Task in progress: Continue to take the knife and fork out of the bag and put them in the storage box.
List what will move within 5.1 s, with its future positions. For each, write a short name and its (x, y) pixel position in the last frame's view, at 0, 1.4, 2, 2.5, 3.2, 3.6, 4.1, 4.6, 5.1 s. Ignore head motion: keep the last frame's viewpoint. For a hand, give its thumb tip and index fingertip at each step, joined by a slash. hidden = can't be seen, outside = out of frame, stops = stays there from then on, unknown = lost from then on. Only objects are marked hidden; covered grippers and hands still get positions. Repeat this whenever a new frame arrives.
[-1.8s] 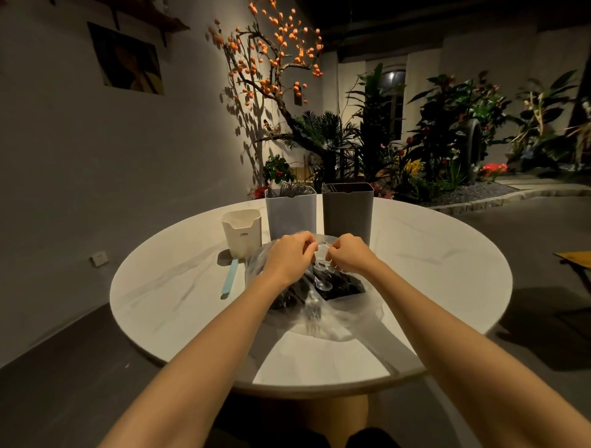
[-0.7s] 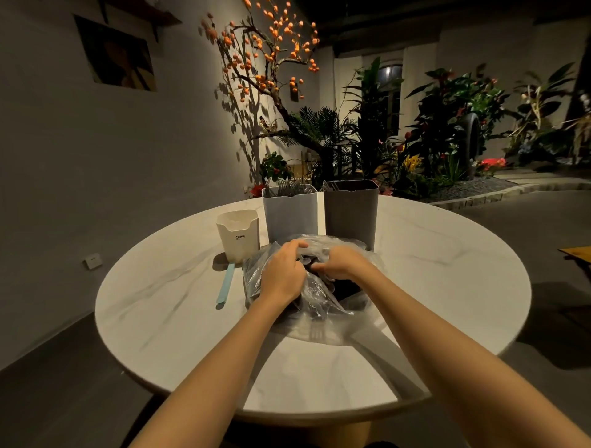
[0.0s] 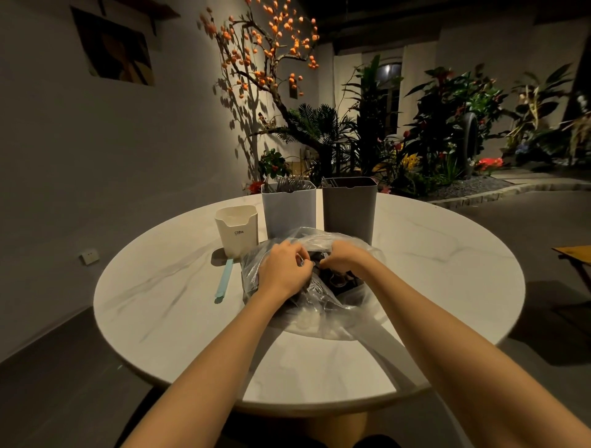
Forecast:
clear plastic bag of cutlery: (311, 288) (315, 288) (316, 288) (319, 287) (324, 284) stops
bunch of black plastic forks: hidden (342, 274) (372, 275) (379, 266) (388, 248) (381, 244) (378, 263) (383, 265) (384, 259)
black plastic knife: hidden hidden hidden (351, 238) (367, 220) (355, 213) (328, 232) stops
left hand: (307, 259)/(308, 260) (314, 261)/(313, 254) (310, 245)/(315, 233) (299, 217)/(303, 211) (343, 207)/(346, 215) (349, 204)/(351, 213) (325, 216)/(333, 217) (351, 222)/(357, 232) (348, 221)/(355, 227)
right hand: (322, 262)/(330, 267) (333, 262)/(336, 264) (345, 263)/(346, 271) (348, 246)/(349, 247) (365, 216)/(367, 221) (363, 218)/(363, 225) (352, 241)/(353, 249) (352, 244)/(356, 256) (357, 238)/(353, 253)

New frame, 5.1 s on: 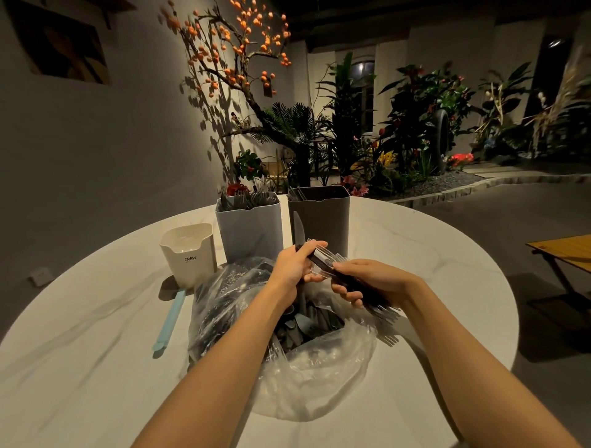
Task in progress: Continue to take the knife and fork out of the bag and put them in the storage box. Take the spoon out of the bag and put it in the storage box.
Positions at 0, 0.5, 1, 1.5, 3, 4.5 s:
bunch of black plastic forks: (360, 287) (347, 280) (332, 265) (329, 263) (352, 242) (329, 260)
black plastic knife: (300, 258) (293, 268) (280, 256) (275, 251) (301, 251) (319, 268)
small clear plastic spoons: hidden (335, 249) (349, 247) (357, 253) (357, 263) (366, 258)
left hand: (318, 242)/(327, 247) (304, 244)/(314, 257) (283, 231)/(295, 243) (276, 230)/(288, 241) (314, 240)/(318, 247) (334, 253)/(343, 266)
right hand: (329, 263)/(325, 281) (335, 262)/(329, 282) (343, 260)/(338, 271) (347, 265)/(341, 272) (361, 234)/(345, 241) (351, 245)/(339, 269)

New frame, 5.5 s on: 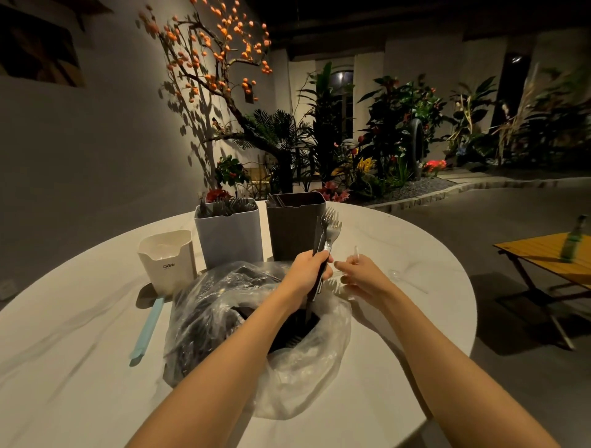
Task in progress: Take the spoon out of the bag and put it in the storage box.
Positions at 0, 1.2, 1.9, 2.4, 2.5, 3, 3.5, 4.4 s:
bunch of black plastic forks: (323, 253) (356, 245) (333, 233) (317, 218) (317, 216) (320, 201) (329, 186) (299, 183)
black plastic knife: (315, 268) (346, 263) (322, 257) (307, 242) (306, 238) (300, 224) (282, 177) (278, 199)
small clear plastic spoons: (353, 270) (394, 268) (355, 242) (340, 229) (337, 226) (335, 217) (341, 200) (315, 193)
left hand: (326, 250)/(334, 263) (356, 246)/(364, 259) (332, 232)/(340, 244) (316, 215)/(326, 230) (315, 213)/(324, 229) (304, 198)/(315, 212) (278, 163)/(286, 169) (277, 170)/(279, 177)
right hand: (335, 264)/(347, 267) (384, 277)/(392, 275) (342, 225)/(341, 235) (326, 199)/(324, 218) (320, 192)/(312, 215) (315, 192)/(315, 204) (329, 176)/(329, 183) (297, 171)/(297, 180)

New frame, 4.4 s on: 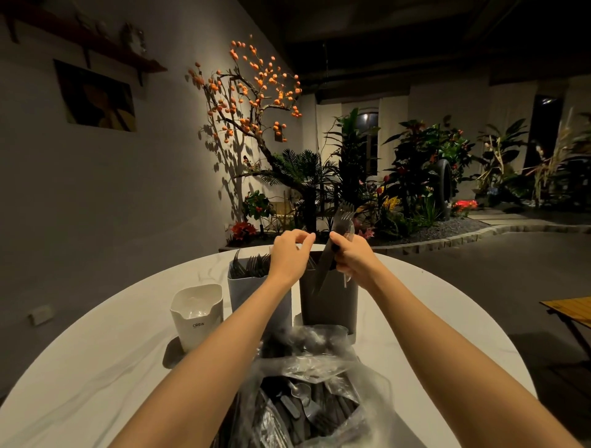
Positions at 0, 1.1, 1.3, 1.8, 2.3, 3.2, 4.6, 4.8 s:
bunch of black plastic forks: (333, 248) (244, 235) (238, 230) (270, 260) hidden hidden hidden hidden
small clear plastic spoons: (349, 258) (302, 261) (304, 261) (304, 262) (285, 264) (246, 274) (214, 275) (211, 277)
left hand: (312, 232)/(312, 238) (248, 230)/(251, 239) (244, 226)/(249, 233) (279, 255)/(263, 236) (267, 241)/(276, 243) (244, 263)/(257, 263) (208, 253)/(228, 276) (213, 263)/(228, 276)
right hand: (331, 234)/(332, 244) (289, 228)/(279, 234) (292, 233)/(282, 239) (291, 241)/(282, 245) (271, 244)/(265, 261) (241, 246)/(226, 264) (225, 273)/(220, 270) (213, 270)/(219, 285)

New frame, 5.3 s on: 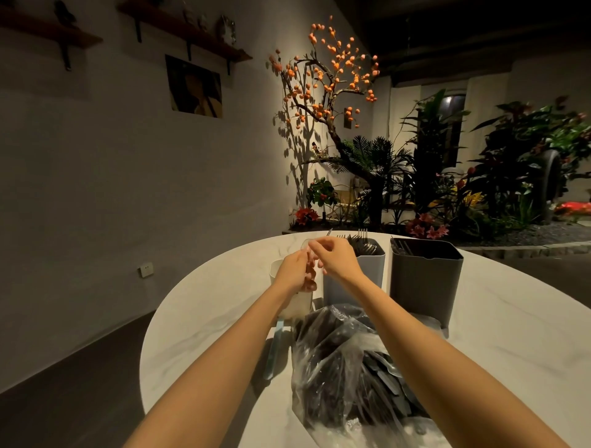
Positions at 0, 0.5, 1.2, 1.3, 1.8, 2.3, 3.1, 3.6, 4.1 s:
clear plastic bag of cutlery: (367, 381) (367, 381) (367, 381) (367, 381) (367, 381) (367, 381) (367, 381) (367, 381) (369, 364)
small clear plastic spoons: (311, 257) (295, 261) (282, 258) (282, 259) (285, 268) (291, 275) hidden hidden hidden
left hand: (304, 247)/(317, 263) (290, 245)/(308, 261) (268, 251)/(278, 251) (269, 263)/(276, 256) (270, 268)/(269, 263) (273, 245)/(275, 250) (346, 261)/(357, 280) (382, 308)/(392, 327) (386, 344)/(392, 332)
right hand: (311, 240)/(308, 244) (298, 242)/(299, 251) (288, 242)/(287, 245) (288, 246)/(286, 248) (300, 267)/(296, 264) (294, 250)/(292, 250) (360, 264)/(359, 266) (393, 310)/(401, 353) (433, 358)/(426, 333)

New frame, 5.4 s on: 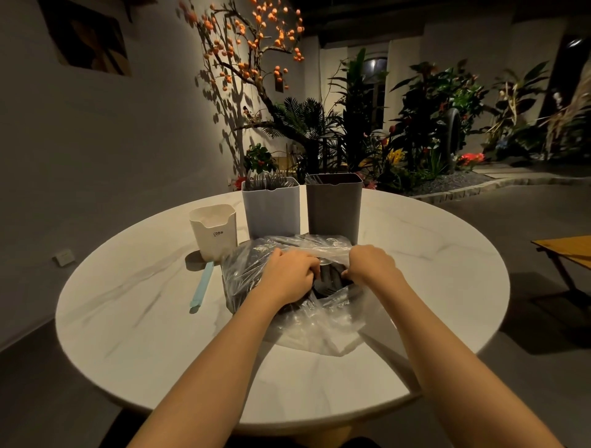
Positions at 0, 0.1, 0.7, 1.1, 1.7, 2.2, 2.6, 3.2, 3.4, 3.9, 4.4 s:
bunch of black plastic cutlery: hidden hidden hidden hidden (341, 270) (349, 275) (349, 280) (344, 281) (345, 279) (350, 268) (351, 257)
left hand: (311, 265)/(318, 273) (313, 265)/(318, 274) (326, 266)/(317, 261) (318, 273)/(319, 261) (313, 269)/(321, 258) (321, 265)/(327, 262) (310, 265)/(322, 264) (317, 265)/(322, 262) (320, 268)/(322, 260) (319, 258)/(324, 254) (314, 243)/(316, 223)
right hand: (349, 269)/(355, 263) (347, 271)/(355, 262) (323, 271)/(343, 277) (319, 270)/(339, 276) (336, 266)/(337, 274) (345, 272)/(342, 275) (322, 275)/(344, 278) (325, 272)/(340, 280) (330, 270)/(340, 275) (348, 268)/(343, 272) (349, 265)/(345, 270)

